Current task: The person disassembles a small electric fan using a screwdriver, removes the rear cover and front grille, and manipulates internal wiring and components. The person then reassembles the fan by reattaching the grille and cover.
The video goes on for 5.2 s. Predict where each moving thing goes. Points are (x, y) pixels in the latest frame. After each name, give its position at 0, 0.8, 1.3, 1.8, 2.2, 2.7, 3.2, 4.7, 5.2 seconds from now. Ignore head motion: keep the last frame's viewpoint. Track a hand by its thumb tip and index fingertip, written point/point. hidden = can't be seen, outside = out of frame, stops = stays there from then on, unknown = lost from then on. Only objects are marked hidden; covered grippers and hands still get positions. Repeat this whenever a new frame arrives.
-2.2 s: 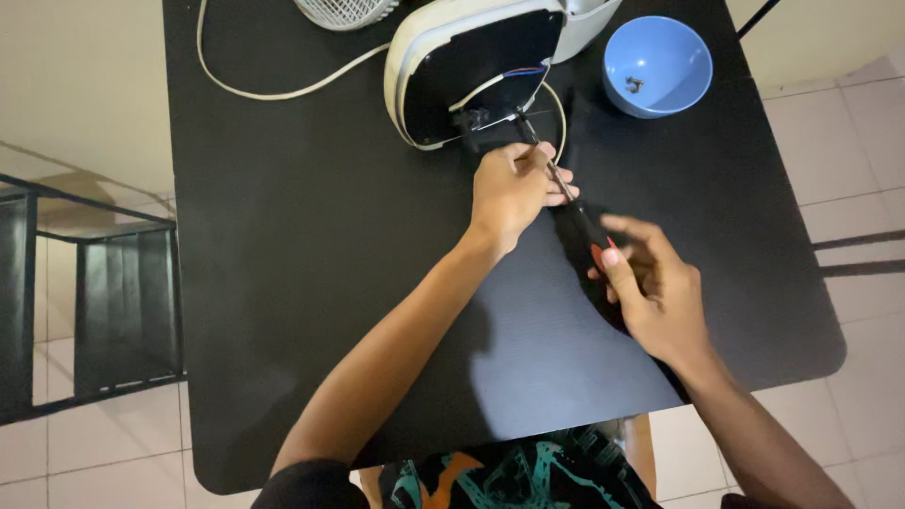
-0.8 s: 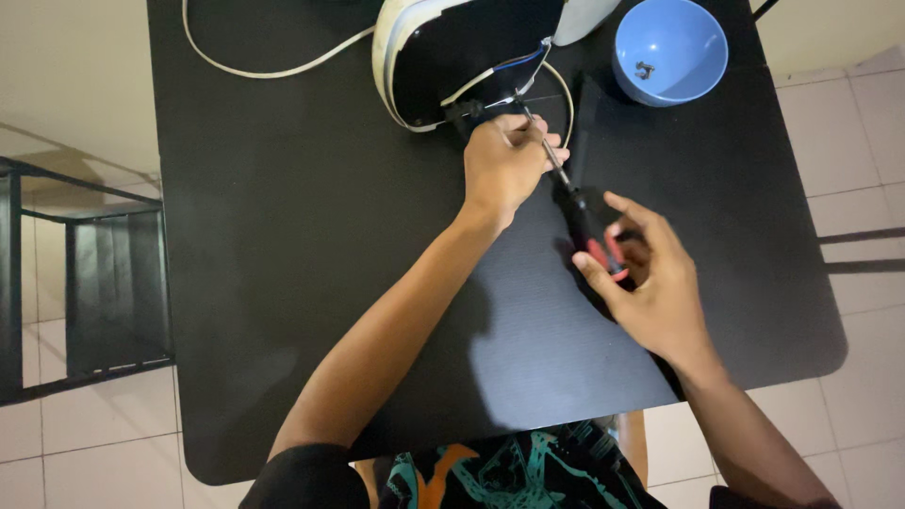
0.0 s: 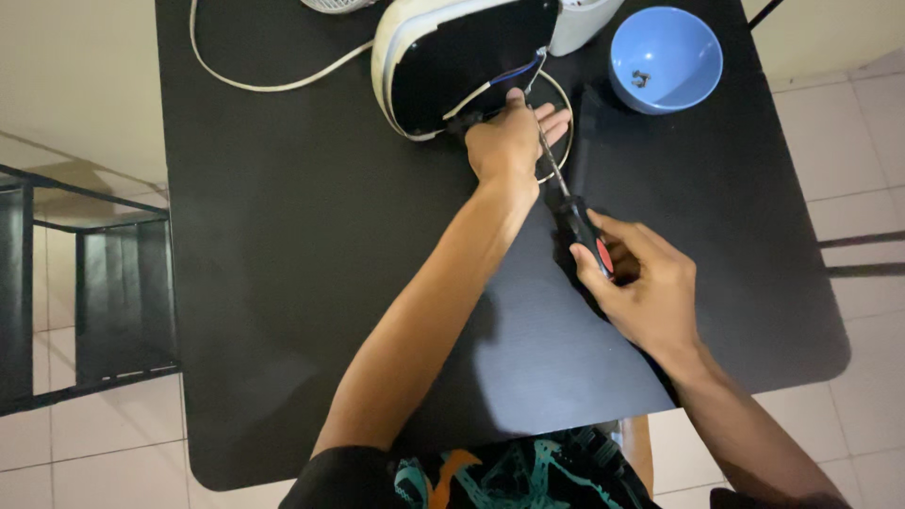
black and red screwdriver: (568, 202) (715, 197) (701, 198) (542, 255) (506, 233) (503, 234) (503, 231) stops
small white electric fan: (438, 25) (438, 25) (438, 25) (438, 25) (438, 25) (438, 25) (438, 25) (436, 58) (424, 70)
small metal screw: (523, 96) (643, 65) hidden hidden hidden hidden hidden hidden hidden
left hand: (513, 91)/(535, 104) (635, 69)/(630, 66) (667, 102)/(685, 68) (429, 133)/(429, 130) (409, 136)/(396, 121) (419, 133)/(407, 120) (427, 146)/(425, 139) (447, 150)/(407, 102) (452, 158)/(405, 104)
right hand: (574, 252)/(591, 211) (717, 248)/(732, 218) (703, 246)/(717, 217) (567, 307)/(554, 269) (526, 276)/(518, 250) (520, 277)/(514, 250) (521, 277)/(515, 248) (511, 274)/(523, 240) (503, 276)/(512, 230)

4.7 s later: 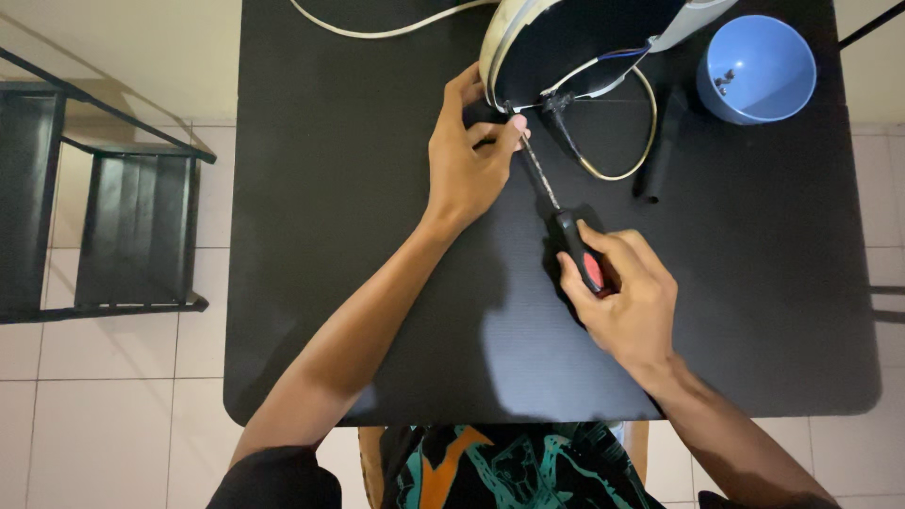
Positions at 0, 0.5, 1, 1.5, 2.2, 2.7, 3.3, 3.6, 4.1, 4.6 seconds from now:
black and red screwdriver: (559, 212) (556, 211) (560, 202) (523, 209) (555, 208) (582, 203) (568, 206) (585, 196) (584, 196) (597, 189)
small white electric fan: (526, 20) (509, 31) (499, 28) (499, 28) (530, 31) (542, 6) (534, 12) (530, 11) outside outside
left hand: (516, 122)/(483, 64) (519, 131)/(479, 66) (512, 132)/(465, 98) (509, 117)/(514, 120) (542, 121)/(507, 48) (548, 120)/(506, 69) (537, 113)/(501, 65) (542, 112)/(498, 64) (540, 119)/(500, 66) (563, 113)/(557, 122)
right hand: (563, 260)/(583, 227) (554, 261)/(570, 215) (563, 244)/(580, 225) (545, 237)/(517, 232) (546, 233)/(555, 253) (563, 221)/(605, 228) (588, 217)/(562, 217) (591, 215)/(590, 217) (612, 203)/(579, 198) (597, 222)/(607, 199)

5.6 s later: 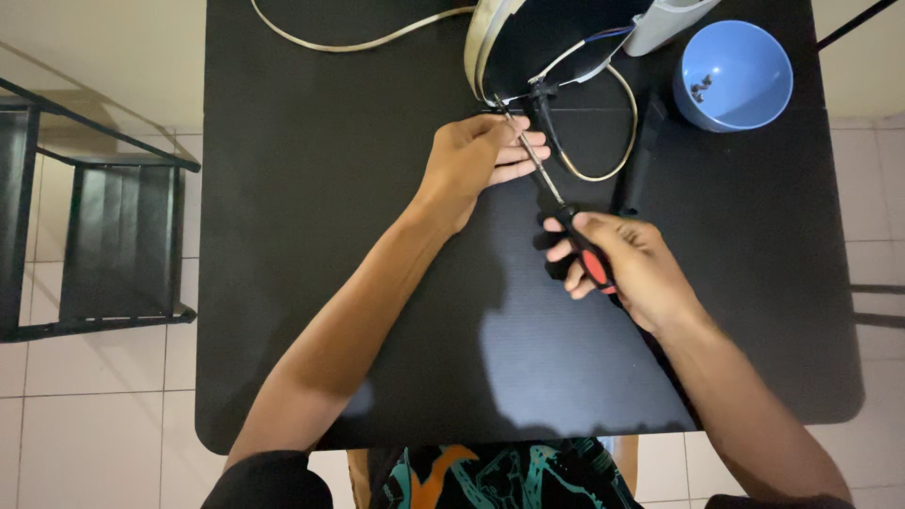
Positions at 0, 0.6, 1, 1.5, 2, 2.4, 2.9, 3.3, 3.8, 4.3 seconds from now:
black and red screwdriver: (560, 204) (565, 196) (553, 203) (553, 205) (621, 187) (840, 106) (787, 101) (762, 130) (585, 227) (548, 226)
small white electric fan: (501, 17) (501, 17) (501, 17) (501, 17) (501, 17) (501, 17) (501, 17) (501, 17) outside outside
small metal screw: (498, 99) (502, 98) (498, 101) (493, 108) (536, 82) (729, 76) hidden hidden hidden hidden
left hand: (509, 121)/(524, 122) (496, 87)/(510, 98) (490, 92)/(508, 98) (488, 99)/(504, 100) (518, 84)/(514, 78) (692, 84)/(689, 72) (703, 92)/(721, 63) (660, 121)/(663, 109) (491, 48)/outside (469, 40)/outside
right hand: (581, 217)/(553, 227) (558, 217)/(582, 203) (566, 220)/(553, 209) (564, 216)/(544, 213) (615, 215)/(626, 191) (801, 119)/(845, 113) (769, 116)/(804, 104) (744, 140)/(780, 131) (597, 247)/(597, 222) (546, 252)/(552, 210)

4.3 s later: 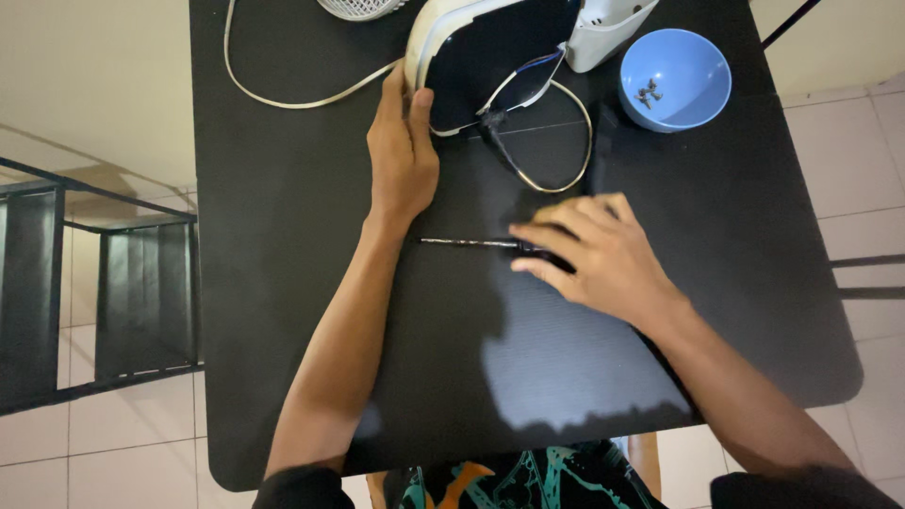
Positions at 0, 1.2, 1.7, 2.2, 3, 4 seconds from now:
black fan base cover plate: (498, 59) (498, 59) (486, 66) (490, 67) (524, 113) (430, 99)
small white electric fan: (460, 20) (437, 33) (431, 36) (420, 38) (465, 68) (465, 68)
white power cord with plug: (554, 191) (554, 191) (550, 192) (550, 192) (567, 204) (579, 94)
left hand: (422, 93)/(412, 60) (412, 97)/(391, 45) (409, 96)/(390, 49) (401, 98)/(387, 43) (434, 164)/(439, 112) (366, 132)/(361, 125)
right hand: (520, 270)/(519, 231) (557, 85)/(561, 53) (546, 67)/(563, 52) (553, 79)/(573, 70) (564, 89)/(582, 86) (537, 168)/(537, 124)

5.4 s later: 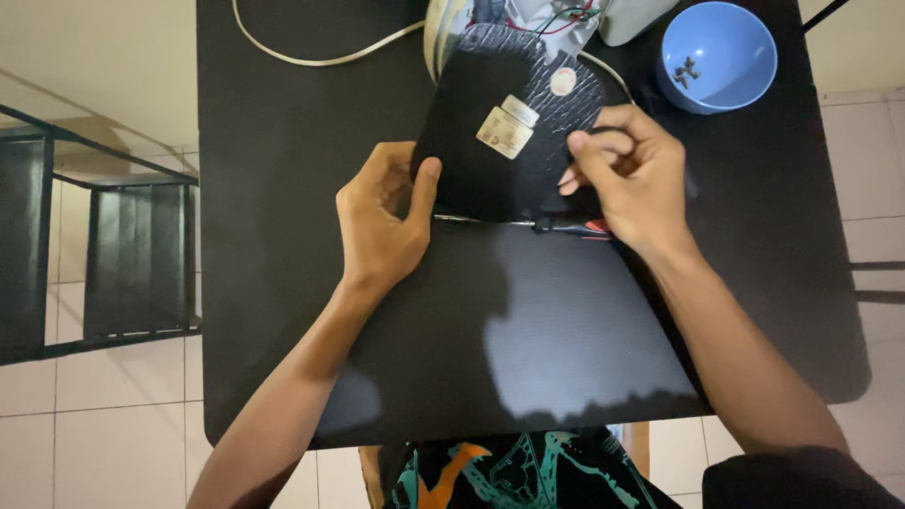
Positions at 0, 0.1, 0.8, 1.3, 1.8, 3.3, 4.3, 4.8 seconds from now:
black and red screwdriver: (537, 225) (537, 225) (537, 225) (537, 225) (537, 225) (648, 97) (595, 63) (593, 65)
black fan base cover plate: (516, 130) (501, 134) (340, 127) (340, 132) (348, 132) (337, 121) stops
small white electric fan: (509, 17) (509, 17) (509, 17) (509, 17) (509, 17) outside outside outside
left hand: (432, 162)/(426, 156) (419, 164)/(413, 161) (260, 109)/(248, 87) (322, 138)/(264, 107) (336, 146)/(280, 111) outside stops
right hand: (575, 139)/(582, 129) (558, 143)/(570, 138) (416, 156)/(435, 149) (403, 152)/(423, 134) (419, 147)/(435, 127) (670, 142)/(685, 108) (606, 123)/(631, 88) (600, 127)/(620, 86)

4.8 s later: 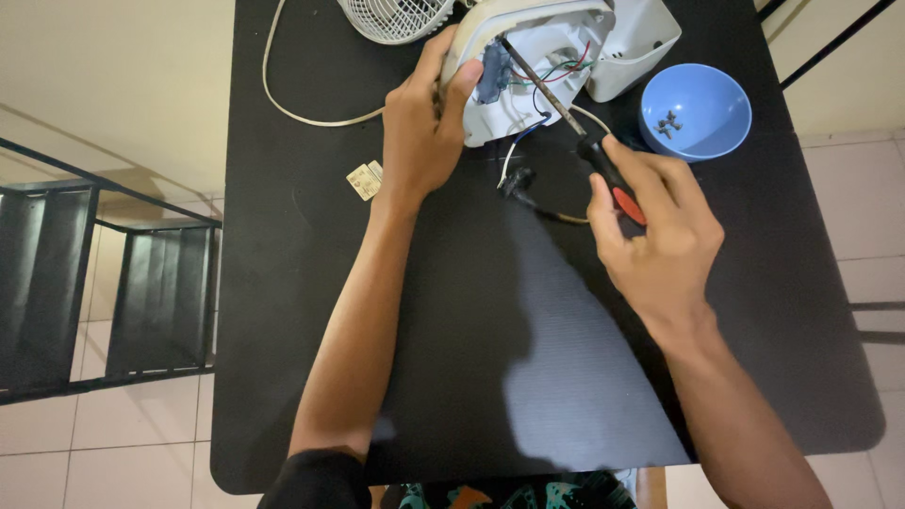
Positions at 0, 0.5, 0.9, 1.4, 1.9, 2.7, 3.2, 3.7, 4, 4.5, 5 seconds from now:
left hand: (475, 67)/(464, 29) (472, 75)/(465, 35) (458, 73)/(478, 47) (455, 70)/(478, 42) (455, 67)/(478, 44) (454, 70)/(465, 41) (451, 71)/(471, 48) (404, 69)/(433, 26) (419, 62)/(395, 35) (469, 65)/(465, 22) (472, 46)/(473, 21)
right hand: (597, 179)/(613, 145) (587, 187)/(594, 151) (583, 188)/(589, 151) (583, 187)/(590, 149) (584, 185)/(592, 155) (584, 182)/(593, 151) (587, 182)/(596, 151) (587, 182)/(597, 148) (586, 180)/(596, 144) (578, 186)/(599, 160) (585, 178)/(606, 147)

